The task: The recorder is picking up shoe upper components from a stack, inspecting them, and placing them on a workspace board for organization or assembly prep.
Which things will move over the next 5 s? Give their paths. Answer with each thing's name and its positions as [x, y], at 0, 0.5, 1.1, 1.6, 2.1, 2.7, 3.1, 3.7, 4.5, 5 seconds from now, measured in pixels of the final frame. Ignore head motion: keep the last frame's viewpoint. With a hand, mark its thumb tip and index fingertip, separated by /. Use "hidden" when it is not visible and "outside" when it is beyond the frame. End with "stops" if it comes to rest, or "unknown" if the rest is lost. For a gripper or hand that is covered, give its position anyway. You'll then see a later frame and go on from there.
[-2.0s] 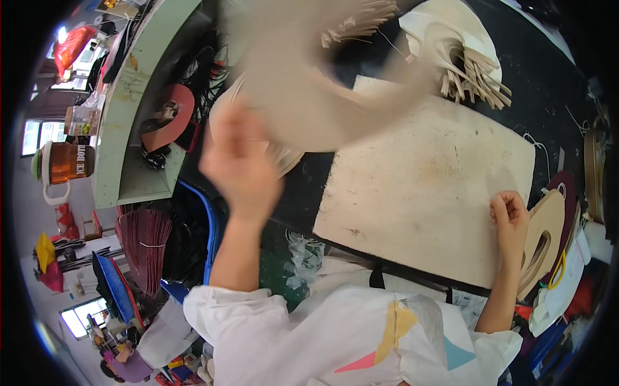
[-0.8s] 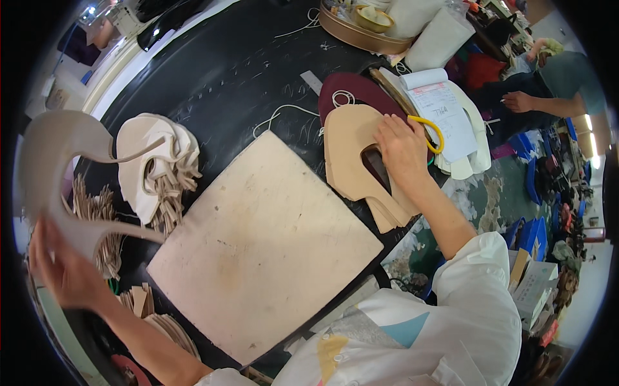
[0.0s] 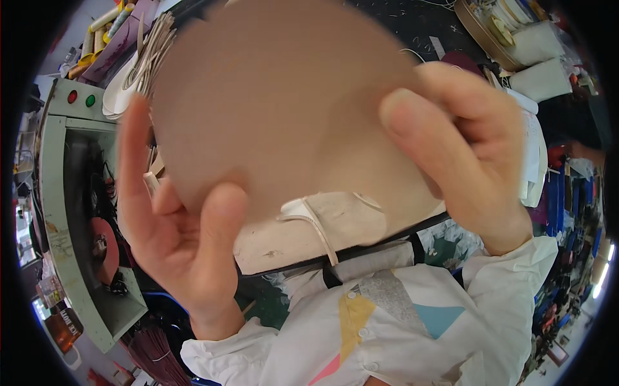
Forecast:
tan shoe upper: [295, 111] [312, 150] [310, 146] [322, 140] [330, 141] [280, 151] [280, 152] [249, 204] hidden hidden
cream and white shoe lining: hidden hidden hidden hidden [121, 224] hidden hidden [181, 60] hidden hidden
left hand: [218, 181]/[153, 105] [285, 174]/[283, 162] [284, 172]/[283, 160] [302, 176]/[324, 148] [317, 161]/[326, 134] [348, 231]/[313, 176] [358, 239]/[324, 179] [216, 219]/[205, 199] [225, 23]/[206, 18] [232, 42]/[215, 33]
right hand: [390, 114]/[378, 122] [337, 146]/[349, 148] [335, 142]/[347, 141] [366, 176]/[367, 174] [370, 162]/[371, 156] [346, 191]/[353, 176] [356, 160]/[369, 137] [369, 146]/[368, 127] [325, 143]/[331, 145] [325, 138]/[330, 142]

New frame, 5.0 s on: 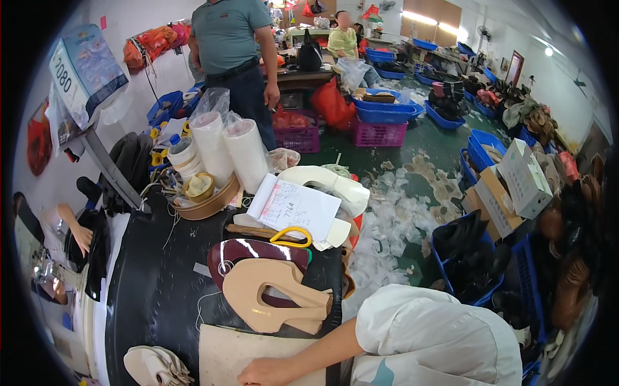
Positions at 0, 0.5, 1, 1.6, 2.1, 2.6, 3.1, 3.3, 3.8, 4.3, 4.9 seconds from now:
tan shoe upper: [244, 285] [244, 285] [244, 285] [244, 285] [244, 285] [244, 285] [247, 284] [241, 289] [192, 316] outside outside
right hand: outside/[252, 385] outside outside/[255, 384] [259, 375]/[253, 374] [241, 358]/[243, 357] [232, 313]/[225, 307] [262, 275]/[259, 269] [258, 276]/[256, 273] [207, 312]/[206, 307] outside outside/[267, 385]

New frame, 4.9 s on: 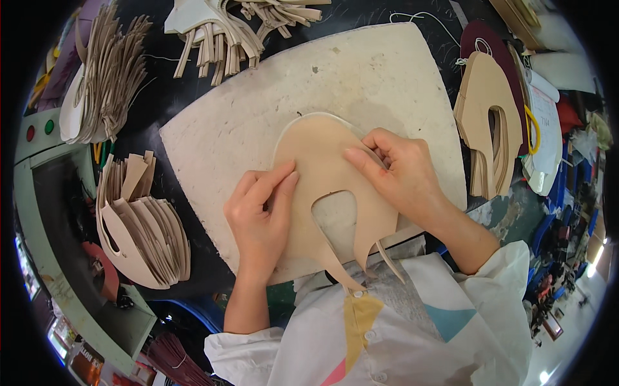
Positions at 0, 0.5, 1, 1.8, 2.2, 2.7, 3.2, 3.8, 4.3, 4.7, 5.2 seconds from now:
tan shoe upper: [324, 159] [322, 158] [339, 142] [299, 154] [288, 159] [288, 155] [283, 159] [287, 155] [289, 154] [292, 155] [122, 261]
left hand: [290, 178]/[289, 164] [292, 178]/[288, 166] [305, 182]/[328, 144] [305, 215]/[291, 184] [360, 263]/[332, 199] [343, 254]/[317, 194] [337, 235]/[327, 202] [367, 217]/[340, 178] [382, 242]/[368, 189] [294, 218]/[302, 191] [122, 275]/[109, 274]
right hand: [350, 155]/[366, 156] [349, 152]/[364, 154] [381, 168]/[383, 159] [427, 127]/[441, 117] [379, 197]/[392, 190] [379, 179]/[393, 173] [402, 190]/[394, 183] [387, 187]/[370, 183] [408, 200]/[395, 188] [429, 171]/[407, 164] [430, 147]/[420, 138]

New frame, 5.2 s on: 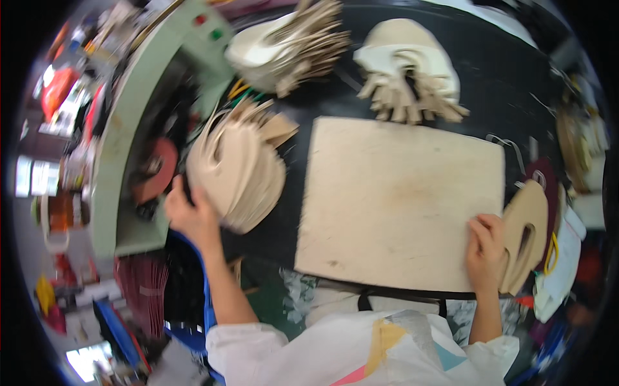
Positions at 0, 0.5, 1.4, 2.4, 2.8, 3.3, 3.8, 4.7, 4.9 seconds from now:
cream and white shoe lining: [404, 43] [391, 43] [412, 178] [412, 178] [412, 178] hidden hidden hidden hidden
tan shoe upper: [527, 210] [534, 204] [550, 194] [410, 197] [408, 195] [422, 196] [416, 188] [381, 194] [375, 189]
left hand: [197, 183]/[185, 173] [374, 56]/[362, 40] [379, 198]/[384, 180] [376, 206]/[378, 196] [377, 204]/[378, 194] [391, 215]/[410, 196] [405, 223]/[427, 209] [415, 290]/[421, 242] [374, 256]/[382, 222]
right hand: [477, 234]/[474, 223] [531, 226]/[537, 216] [567, 214]/[572, 208] [426, 203]/[433, 208] [428, 201]/[436, 208] [436, 219]/[436, 217] [439, 229]/[444, 227] [434, 229]/[449, 230] [436, 225]/[448, 228]

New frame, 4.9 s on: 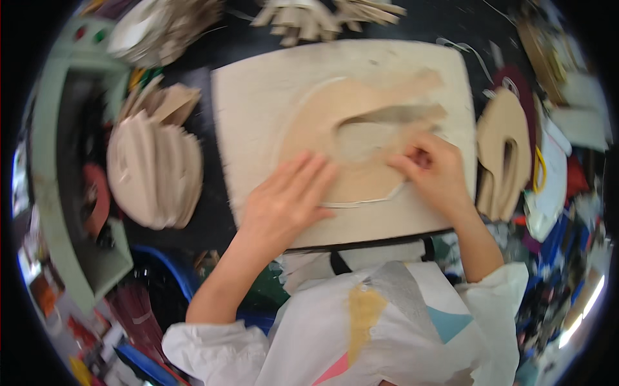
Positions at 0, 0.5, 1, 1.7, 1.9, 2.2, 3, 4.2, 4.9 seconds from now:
tan shoe upper: [309, 130] [132, 183] [130, 181] [125, 178] stops
cream and white shoe lining: outside outside outside [369, 114] [415, 127] [415, 127] [415, 127] hidden hidden
tan shoe upper: [503, 121] [503, 121] [503, 121] [531, 117] [544, 89] [387, 116] [362, 126] [338, 113] [305, 127]
left hand: [330, 212]/[327, 169] [115, 204]/[107, 199] outside [300, 139]/[296, 123] [324, 143]/[300, 83] [319, 127]/[280, 46] [326, 123]/[329, 109] [325, 141]/[338, 111] [326, 213]/[326, 165]
right hand: [399, 157]/[415, 159] [413, 149]/[420, 156] [478, 149]/[484, 151] [552, 143]/[556, 139] [573, 152]/[573, 133] [468, 124]/[453, 124] [395, 131]/[402, 139] [488, 105]/[488, 100] [392, 151]/[409, 153]

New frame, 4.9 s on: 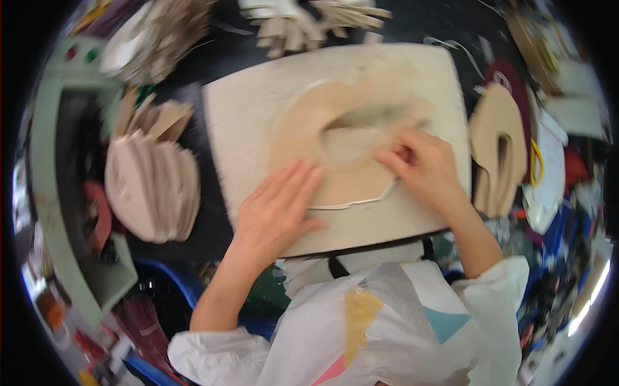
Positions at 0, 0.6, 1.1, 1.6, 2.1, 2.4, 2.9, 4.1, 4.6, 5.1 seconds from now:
tan shoe upper: [300, 135] [134, 197] [124, 186] stops
cream and white shoe lining: outside outside outside hidden [355, 131] [355, 131] [355, 131] [355, 131] hidden hidden
tan shoe upper: [498, 116] [498, 116] [498, 116] [492, 117] [513, 111] [504, 119] [478, 99] [350, 135] [364, 127] [366, 126]
left hand: [324, 219]/[322, 172] [129, 217]/[118, 214] outside outside [297, 167]/[294, 149] [290, 167]/[295, 146] [480, 86]/[480, 84] [313, 155]/[314, 140] [333, 149]/[345, 123] [352, 162]/[377, 139]
right hand: [386, 155]/[404, 156] [413, 140]/[419, 151] [463, 142]/[468, 142] [508, 139]/[518, 131] [538, 116]/[544, 107] [483, 145]/[486, 134] [471, 188]/[491, 172] [378, 134]/[390, 139] [383, 138]/[389, 129] [400, 175]/[405, 173]

